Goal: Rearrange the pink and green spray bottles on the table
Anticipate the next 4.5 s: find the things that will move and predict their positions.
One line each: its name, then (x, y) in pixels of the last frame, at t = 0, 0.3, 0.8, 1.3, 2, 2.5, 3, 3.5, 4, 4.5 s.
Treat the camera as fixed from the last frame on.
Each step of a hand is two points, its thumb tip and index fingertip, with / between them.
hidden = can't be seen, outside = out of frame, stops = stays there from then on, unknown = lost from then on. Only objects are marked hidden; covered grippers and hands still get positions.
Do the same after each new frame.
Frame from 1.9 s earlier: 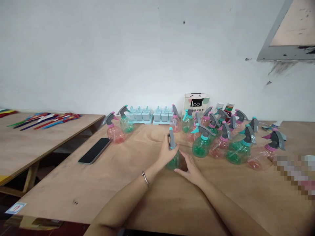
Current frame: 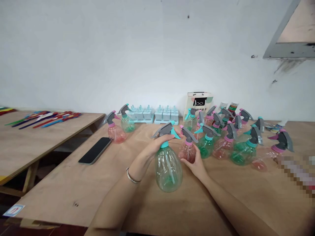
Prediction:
light green spray bottle with teal collar: (168, 163) (167, 168) (168, 160) (169, 155) (106, 152) (105, 143) stops
pink spray bottle: (187, 147) (188, 148) (187, 148) (187, 149) (187, 149) (186, 150) (186, 150) (181, 155) (175, 159) (176, 165)
dark green spray bottle with teal collar: (205, 144) (205, 144) (205, 144) (205, 144) (205, 144) (205, 144) (205, 144) (205, 144) (203, 144) (198, 147)
left hand: (175, 135)/(177, 137) (178, 137)/(178, 140) (174, 134)/(176, 137) (176, 134)/(177, 137) (109, 133)/(106, 133) (103, 128)/(98, 127) (129, 141)/(106, 132) (186, 144)/(177, 132) (181, 142)/(182, 136) (180, 141)/(179, 141)
right hand: (182, 158)/(191, 144) (182, 158)/(191, 144) (181, 158)/(191, 144) (181, 158)/(191, 144) (181, 159)/(190, 144) (180, 159)/(190, 144) (183, 157)/(190, 144) (190, 161)/(193, 148) (197, 146)/(210, 138) (193, 151)/(203, 140)

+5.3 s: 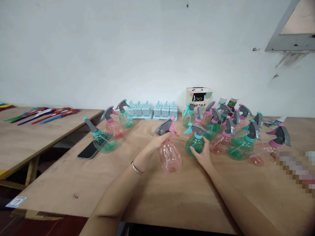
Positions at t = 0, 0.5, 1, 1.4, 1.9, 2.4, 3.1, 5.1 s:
pink spray bottle: (169, 151) (168, 150) (145, 126) (140, 112) stops
dark green spray bottle with teal collar: (195, 142) (195, 142) (195, 143) (193, 144) (191, 144) (187, 145) (177, 152) (175, 157)
left hand: (175, 132)/(174, 132) (172, 131)/(171, 132) (150, 125)/(143, 121) (147, 120)/(134, 117) (146, 118)/(133, 115) (195, 144)/(182, 124) (181, 132)/(183, 127) (177, 134)/(180, 131)
right hand: (191, 146)/(201, 136) (191, 146)/(200, 136) (190, 146)/(200, 136) (189, 148)/(198, 137) (186, 149)/(195, 137) (183, 153)/(189, 140) (193, 151)/(191, 142) (194, 145)/(186, 147)

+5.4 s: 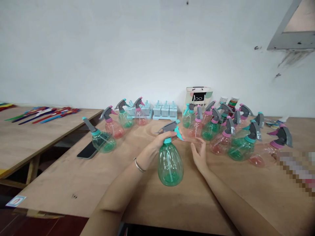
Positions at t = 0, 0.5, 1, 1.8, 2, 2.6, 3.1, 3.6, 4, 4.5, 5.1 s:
dark green spray bottle with teal collar: (170, 159) (169, 164) (172, 151) (136, 143) (130, 142) (133, 123) stops
pink spray bottle: (196, 126) (196, 125) (190, 131) (188, 132) (188, 133) (186, 133) (181, 138) (172, 146) (168, 144) (160, 149) (165, 157)
light green spray bottle with teal collar: (188, 116) (188, 116) (188, 116) (188, 116) (188, 116) (188, 116) (188, 116) (188, 116) (189, 115) (188, 133) (192, 148)
left hand: (179, 134)/(180, 137) (185, 136)/(184, 146) (179, 126)/(181, 130) unknown
right hand: (192, 143)/(195, 139) (188, 132)/(202, 127) (184, 139)/(196, 131) (182, 140)/(194, 131) (181, 141)/(192, 132) (181, 142)/(191, 132) (175, 150)/(183, 135) (182, 144)/(180, 140) (182, 118)/(196, 115) (183, 137)/(192, 128) (187, 154)/(194, 140)

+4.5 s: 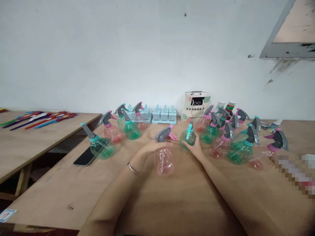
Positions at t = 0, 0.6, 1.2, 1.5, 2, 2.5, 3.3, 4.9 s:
pink spray bottle: (164, 156) (167, 161) (171, 157) (170, 158) (171, 153) (156, 146) (120, 139) (123, 140)
light green spray bottle with teal collar: (188, 137) (193, 153) (193, 152) (193, 152) (192, 152) (192, 152) (193, 153) (181, 176)
left hand: (174, 143)/(175, 138) (174, 137)/(174, 138) (170, 135)/(169, 138) (172, 136)/(172, 138) (169, 133)/(169, 139) (161, 132)/(161, 134) (127, 132)/(110, 126) (183, 161)/(184, 146)
right hand: (183, 141)/(192, 132) (187, 158)/(194, 144) (186, 158)/(194, 143) (186, 158)/(194, 143) (186, 158)/(194, 143) (186, 158)/(194, 143) (186, 157)/(193, 142) (213, 142)/(231, 136)

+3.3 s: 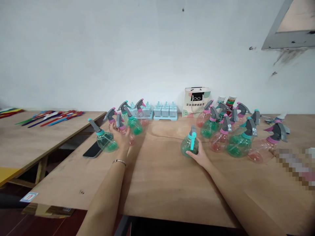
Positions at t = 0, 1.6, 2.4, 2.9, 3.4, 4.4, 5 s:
light green spray bottle with teal collar: (190, 144) (174, 161) (169, 145) (171, 145) (170, 146) (157, 133) (153, 117)
pink spray bottle: (220, 138) (223, 135) (194, 143) stops
left hand: (129, 127)/(114, 122) (182, 153)/(183, 139) (172, 124)/(173, 126) (175, 124)/(173, 129) (179, 130)/(178, 129) (161, 123)/(154, 116) (158, 120)/(148, 114)
right hand: (186, 151)/(193, 137) (213, 136)/(230, 130) (190, 147)/(195, 136) (192, 146)/(197, 135) stops

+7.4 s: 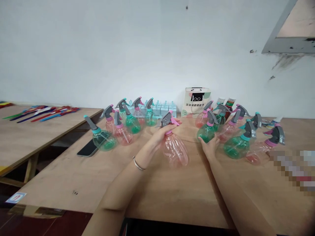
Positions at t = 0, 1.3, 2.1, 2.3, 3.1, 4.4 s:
pink spray bottle: (175, 145) (173, 157) (148, 130) (146, 128) (145, 122) (145, 122)
green spray bottle with pink collar: (207, 130) (206, 130) (202, 131) (202, 131) (196, 133) (175, 150)
left hand: (177, 124)/(176, 121) (184, 130)/(182, 136) (153, 118)/(150, 116) (150, 120)/(140, 113) (157, 127)/(147, 118) (181, 131)/(179, 135)
right hand: (199, 136)/(214, 133) (198, 136)/(212, 132) (194, 138)/(208, 134) (194, 138)/(208, 134) (190, 140)/(201, 130) (198, 116)/(209, 112)

